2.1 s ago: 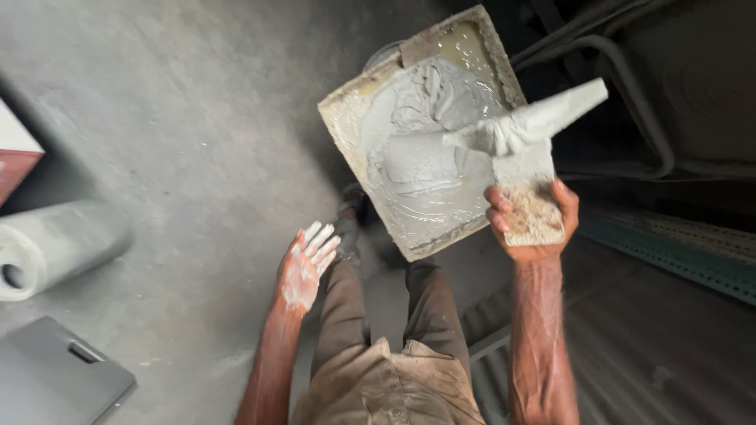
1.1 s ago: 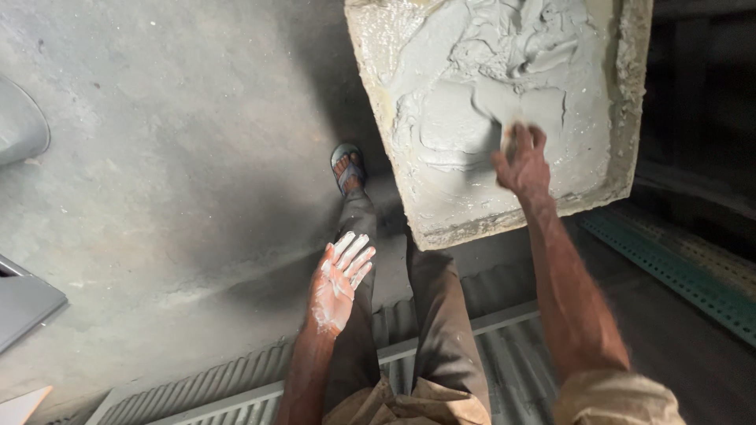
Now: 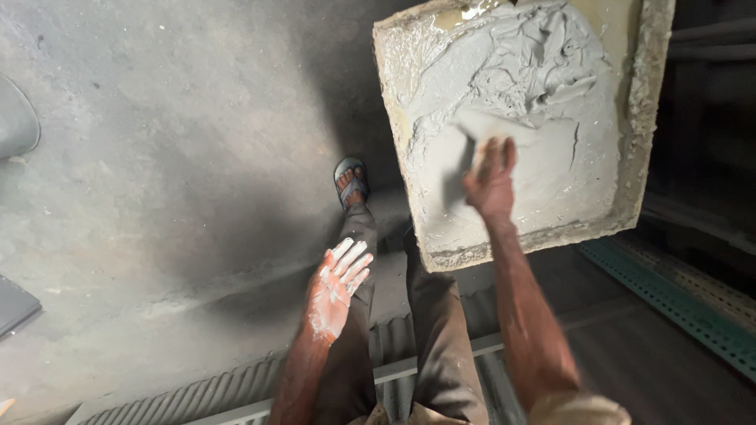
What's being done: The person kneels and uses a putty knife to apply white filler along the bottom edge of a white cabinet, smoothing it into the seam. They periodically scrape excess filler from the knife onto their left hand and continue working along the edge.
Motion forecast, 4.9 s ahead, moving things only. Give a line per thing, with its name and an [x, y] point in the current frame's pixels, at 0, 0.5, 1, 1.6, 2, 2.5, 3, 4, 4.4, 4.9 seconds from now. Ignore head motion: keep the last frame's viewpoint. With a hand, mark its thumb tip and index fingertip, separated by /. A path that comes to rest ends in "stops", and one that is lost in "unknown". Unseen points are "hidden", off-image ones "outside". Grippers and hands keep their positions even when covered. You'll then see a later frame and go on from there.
wide putty knife: [488, 137] [486, 130] [489, 158] [458, 197] [441, 185] [414, 172] [385, 165] [496, 284] [402, 330] [483, 320]
left hand: [324, 251]/[350, 240] [348, 239]/[373, 227] [359, 230]/[384, 218] [353, 212]/[372, 202] [411, 135]/[446, 147] [285, 113]/[357, 89] [250, 200]/[298, 185] [379, 212]/[423, 218] [365, 253]/[406, 233] [314, 270]/[367, 240]
right hand: [475, 179]/[500, 141] [464, 173]/[491, 134] [471, 192]/[496, 157] [453, 219]/[465, 183] [442, 233]/[455, 176] [424, 216]/[423, 169] [382, 198]/[390, 158] [529, 328]/[490, 295] [427, 388]/[422, 332] [477, 370]/[471, 310]

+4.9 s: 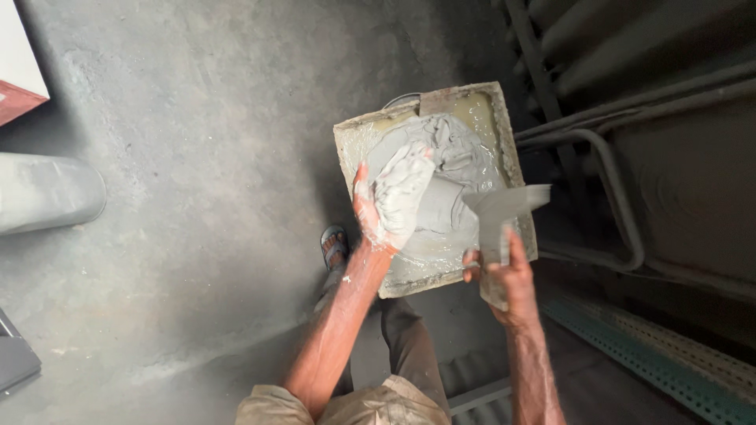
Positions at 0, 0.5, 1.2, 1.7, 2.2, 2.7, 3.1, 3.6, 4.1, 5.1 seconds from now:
wide putty knife: [496, 230] [489, 264] [452, 268] [402, 214] [434, 226] [450, 237] [412, 248] [386, 264] [375, 241] [461, 156]
left hand: [359, 165]/[410, 148] [367, 187]/[427, 185] [464, 185]/[483, 184] [355, 173]/[412, 173] [406, 167]/[458, 192] [411, 170]/[456, 198] [399, 180]/[439, 208] [364, 204]/[408, 227] [326, 196]/[381, 186] [337, 170]/[374, 167]
right hand: [485, 268]/[485, 224] [504, 287]/[491, 266] [496, 272]/[447, 260] [398, 269]/[411, 219] [354, 293]/[365, 248] [366, 285]/[366, 260] [431, 240]/[440, 211] [388, 260]/[401, 240] [370, 282]/[384, 239] [455, 192]/[471, 165]

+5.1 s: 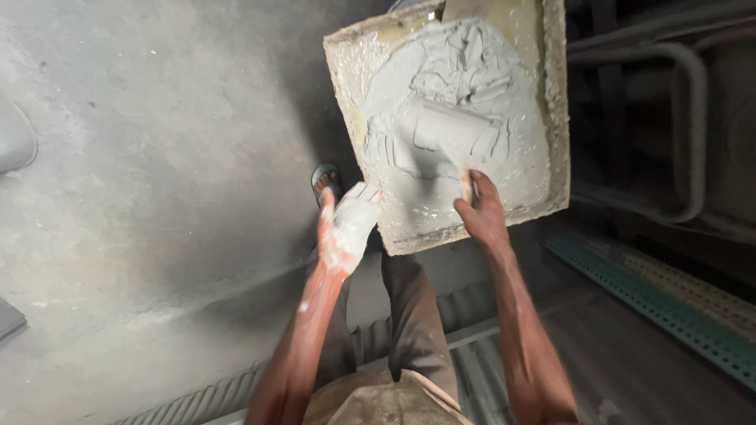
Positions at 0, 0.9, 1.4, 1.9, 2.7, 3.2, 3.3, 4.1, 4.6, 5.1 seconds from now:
wide putty knife: [463, 159] [381, 373] outside outside outside hidden hidden hidden outside outside
left hand: [324, 192]/[366, 182] [284, 315]/[350, 268] outside outside unknown
right hand: [459, 201]/[474, 169] outside/[390, 380] outside outside outside unknown

